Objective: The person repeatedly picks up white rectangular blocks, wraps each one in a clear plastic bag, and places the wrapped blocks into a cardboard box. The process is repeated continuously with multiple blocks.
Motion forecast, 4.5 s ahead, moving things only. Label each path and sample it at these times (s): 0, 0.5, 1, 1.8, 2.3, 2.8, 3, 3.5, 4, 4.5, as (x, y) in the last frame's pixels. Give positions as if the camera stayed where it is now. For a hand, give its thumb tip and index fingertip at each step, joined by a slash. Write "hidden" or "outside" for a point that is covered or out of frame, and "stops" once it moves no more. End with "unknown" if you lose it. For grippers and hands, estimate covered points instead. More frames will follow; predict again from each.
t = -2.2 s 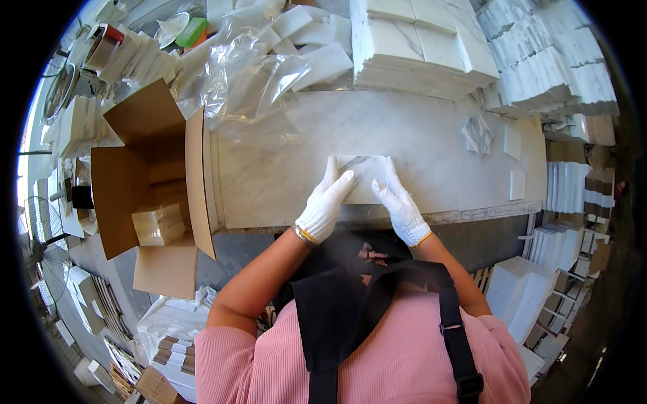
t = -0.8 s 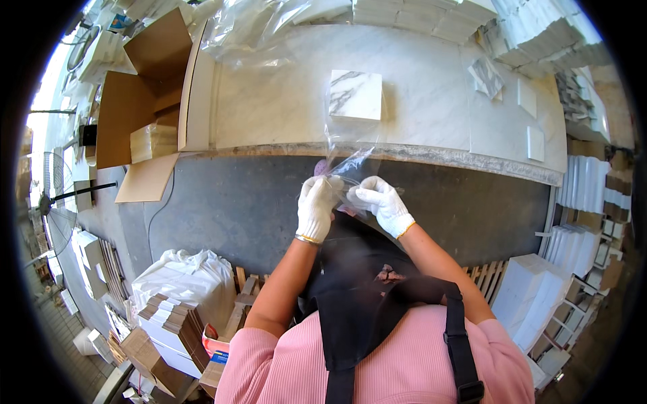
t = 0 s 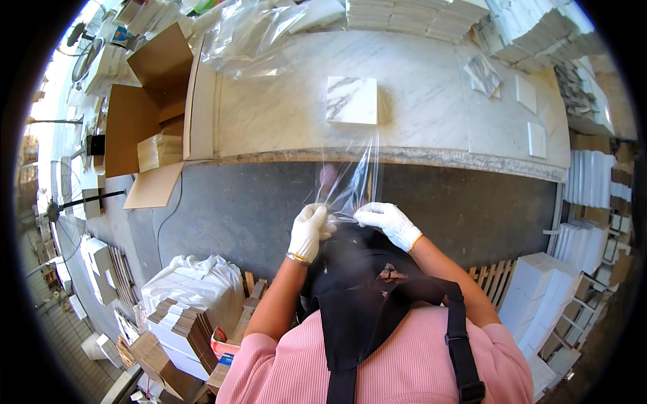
clear plastic wrapping strip: (349, 177) (346, 146) (350, 70) (367, 62) (359, 62) (365, 59) (363, 58) (363, 57) (366, 57) (358, 60)
grey-veined marble tile: (482, 75) (482, 75) (482, 75) (482, 75) (480, 82) (475, 68) (384, 90) (350, 105) stops
left hand: (322, 206)/(328, 209) (296, 125)/(306, 143) (331, 62)/(336, 65) (348, 78)/(351, 65) (348, 79)/(352, 65) (355, 76)/(356, 61) (356, 77)/(356, 60) (357, 75)/(357, 59) (348, 79)/(347, 63) (344, 80)/(345, 61)
right hand: (361, 217)/(357, 219) (397, 140)/(385, 154) (387, 52)/(385, 50) (407, 74)/(408, 64) (473, 100)/(483, 69) (487, 62)/(485, 56) (402, 77)/(393, 69) (348, 135)/(338, 87) (420, 81)/(431, 57) (512, 104)/(524, 113)

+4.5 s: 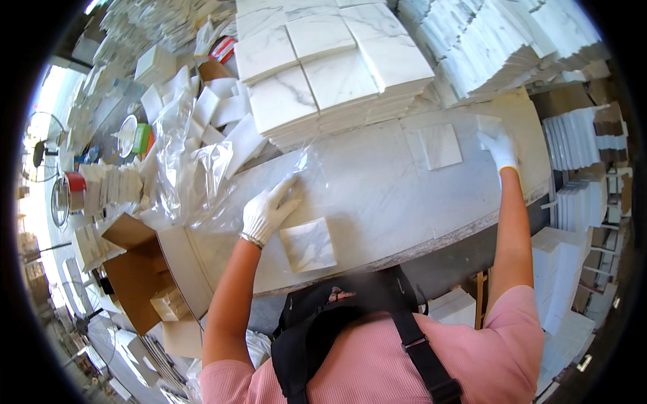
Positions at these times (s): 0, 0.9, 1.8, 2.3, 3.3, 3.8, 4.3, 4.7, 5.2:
clear plastic wrapping strip: (303, 174) (309, 172) (301, 170) (305, 169) (310, 164) (287, 181) (316, 269) (327, 278) (324, 268)
plain white square piece: (489, 130) (303, 250) (309, 249) stops
left hand: (297, 204)/(291, 179) (307, 193)/(301, 172) (304, 185)/(280, 162) (291, 174)/(286, 170) (297, 162)/(295, 158) (266, 195)/(282, 191) (292, 262)/(321, 270) (312, 287)/(313, 282) (314, 283)/(315, 282)
right hand: (477, 135)/(491, 135) (324, 260)/(301, 232) (325, 271)/(302, 228) (314, 234)/(307, 216) (327, 171)/(351, 121) (300, 187)/(293, 172) (341, 309)/(340, 301) (354, 304)/(361, 291) (334, 242)/(348, 209)

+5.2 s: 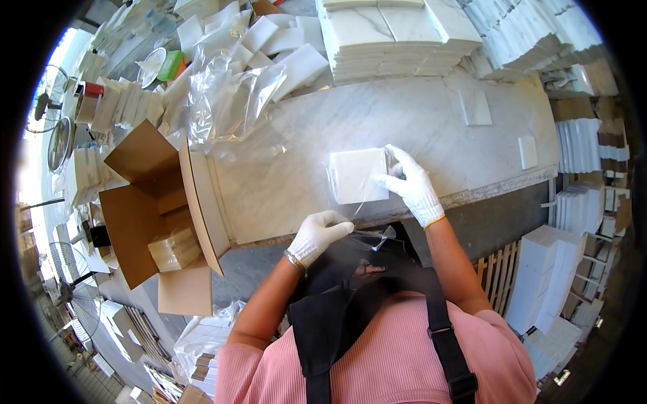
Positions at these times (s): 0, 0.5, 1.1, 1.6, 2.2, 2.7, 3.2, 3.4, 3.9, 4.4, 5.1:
clear plastic wrapping strip: (362, 210) (346, 196) (344, 201) (352, 198) (351, 188) (351, 187) (356, 191) (364, 198) (365, 225) (355, 160) (360, 170)
white marble tile with a thin vein: hidden outside outside outside (360, 148) (358, 171) (357, 173) (360, 177) (360, 177) (360, 177) hidden
left hand: (350, 224)/(347, 227) (358, 226)/(347, 223) (359, 230)/(350, 231) (362, 227)/(355, 228) (361, 223)/(354, 219) (360, 221)/(351, 218) (360, 219)/(351, 217) (361, 227)/(358, 224) (354, 246)/(357, 243) (341, 197)/(338, 168) (360, 178)/(340, 157)
right hand: (378, 180)/(390, 152) (406, 144)/(409, 121) outside outside (363, 135)/(354, 117) (369, 201)/(343, 142) (372, 196)/(361, 135) (383, 198)/(400, 149) (392, 218)/(388, 222) (400, 180)/(383, 160) (369, 184)/(374, 157)

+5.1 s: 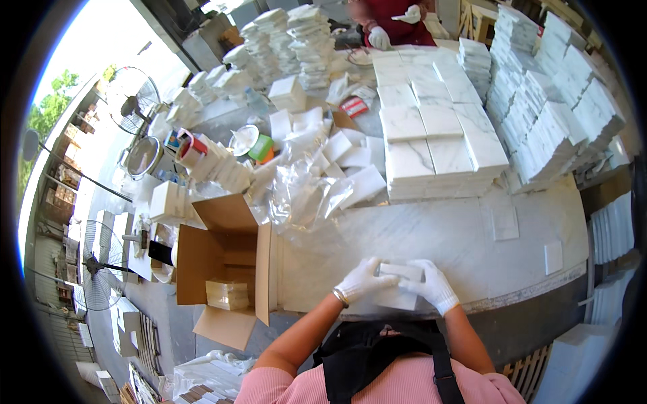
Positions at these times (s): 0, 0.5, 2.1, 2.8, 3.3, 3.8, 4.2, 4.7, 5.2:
stack of white marble tiles: (398, 285) (409, 307) (383, 275) (385, 271) (386, 266) (346, 291) (214, 261) (221, 266) (224, 269)
clear plastic wrapping strip: (398, 275) (414, 300) (383, 276) (388, 270) (390, 264) (358, 282) (231, 253) (233, 262) (237, 266)
left hand: (396, 281)/(385, 261) (411, 302)/(409, 278) (374, 277)/(352, 258) (382, 291)/(366, 247) (376, 279)/(379, 250) (340, 307)/(341, 260) (230, 270)/(227, 232) (216, 272)/(222, 253) (224, 257)/(227, 254)
right hand: (403, 286)/(413, 265) (414, 313)/(431, 291) (390, 294)/(399, 250) (400, 288)/(399, 243) (403, 277)/(387, 244) (376, 302)/(349, 254) (242, 266)/(227, 227) (243, 275)/(237, 243) (244, 269)/(240, 245)

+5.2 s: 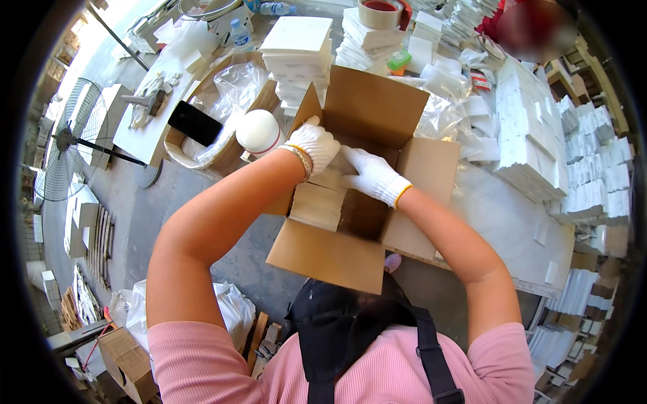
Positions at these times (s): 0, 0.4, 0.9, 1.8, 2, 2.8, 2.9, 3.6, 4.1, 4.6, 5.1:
stack of white marble tiles: (332, 172) (337, 172) (332, 169) (375, 171) stops
long clear plastic sheet: hidden hidden hidden hidden hidden (432, 107) (429, 109) (470, 93) (498, 130) (510, 165) (512, 156)
bunch of clear plastic sheets: (443, 113) (443, 113) (443, 113) (443, 113) (443, 113) (428, 135) (423, 135) (459, 123) (490, 148) (499, 174) (490, 167)
left hand: (317, 155)/(322, 151) (323, 162)/(329, 154) (320, 156)/(332, 147) (338, 154)/(335, 136) (332, 151)/(327, 135) (451, 100)/(437, 73) (442, 97)/(427, 63) (474, 69)/(462, 59) (509, 106)/(495, 100) (523, 149)/(516, 148) (509, 125)/(504, 130)
right hand: (344, 179)/(344, 147) (366, 155)/(357, 158) (359, 157)/(345, 166) (481, 214)/(462, 202) (471, 234)/(478, 218) (476, 248)/(483, 236) (476, 249)/(482, 237) (474, 247)/(481, 234) (508, 218)/(506, 212) (528, 152)/(515, 156) (535, 163)/(526, 162)

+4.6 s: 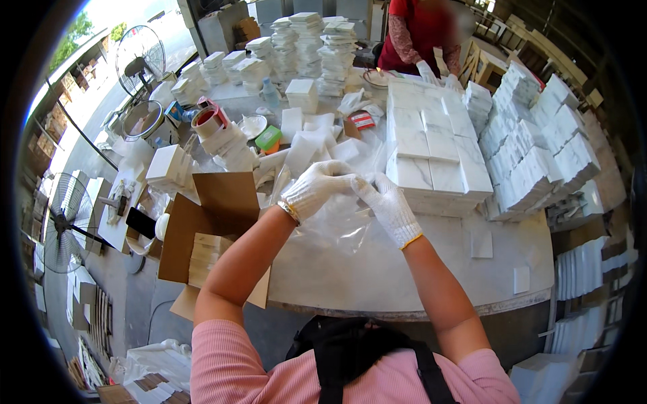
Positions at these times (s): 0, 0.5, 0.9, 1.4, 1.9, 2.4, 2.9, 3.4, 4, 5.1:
long clear plastic sheet: (346, 202) (357, 190) (366, 187) (359, 186) (380, 199) (423, 239) (432, 241) (456, 250) (462, 284) (461, 302)
bunch of clear plastic sheets: (329, 217) (329, 212) (338, 218) (328, 206) (306, 189) (311, 191) (295, 191) (304, 203) (317, 202) (317, 202)
left hand: (353, 180)/(355, 181) (343, 161)/(345, 168) (362, 174)/(361, 179) (335, 153)/(340, 158) (204, 85)/(211, 88) (262, 139)/(259, 132) (365, 206)/(371, 189) (285, 184)/(303, 160) (456, 281)/(475, 258) (457, 290)/(464, 288)
right hand: (356, 181)/(358, 189) (391, 185)/(384, 187) (378, 178)/(377, 189) (391, 185)/(385, 186) (499, 292)/(495, 291) (502, 310)/(501, 307) (478, 282)/(477, 278) (479, 300)/(477, 297) (466, 331)/(462, 328) (485, 303)/(478, 299)

